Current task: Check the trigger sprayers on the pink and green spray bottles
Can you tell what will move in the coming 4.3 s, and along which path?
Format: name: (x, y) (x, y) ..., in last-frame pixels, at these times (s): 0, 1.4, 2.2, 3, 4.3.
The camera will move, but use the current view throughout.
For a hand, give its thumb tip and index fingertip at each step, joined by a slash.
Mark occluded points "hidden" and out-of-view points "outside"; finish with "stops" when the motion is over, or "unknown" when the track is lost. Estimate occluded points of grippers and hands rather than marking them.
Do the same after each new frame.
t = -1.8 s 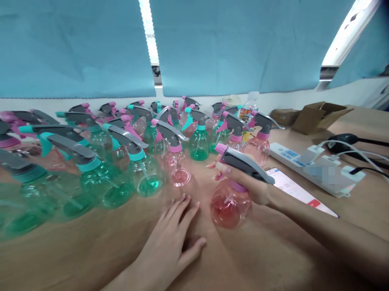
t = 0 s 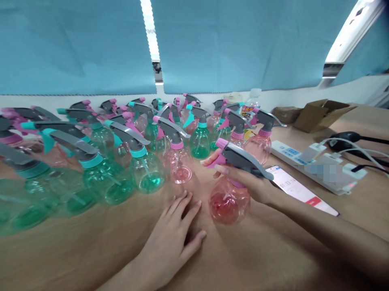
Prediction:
right hand: (219, 170)/(209, 163) (222, 165)/(213, 161) (219, 178)/(214, 165) (220, 182)/(208, 161) (223, 183)/(213, 170)

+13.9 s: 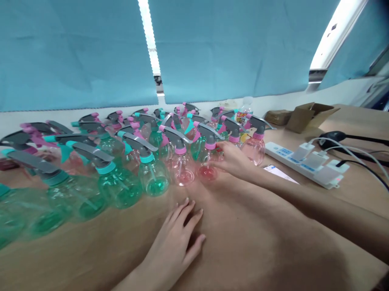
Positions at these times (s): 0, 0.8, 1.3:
left hand: (201, 235)/(203, 213) (228, 215)/(230, 197) (228, 196)/(229, 181)
right hand: (207, 163)/(212, 149) (244, 154)/(247, 143) (228, 146)/(232, 138)

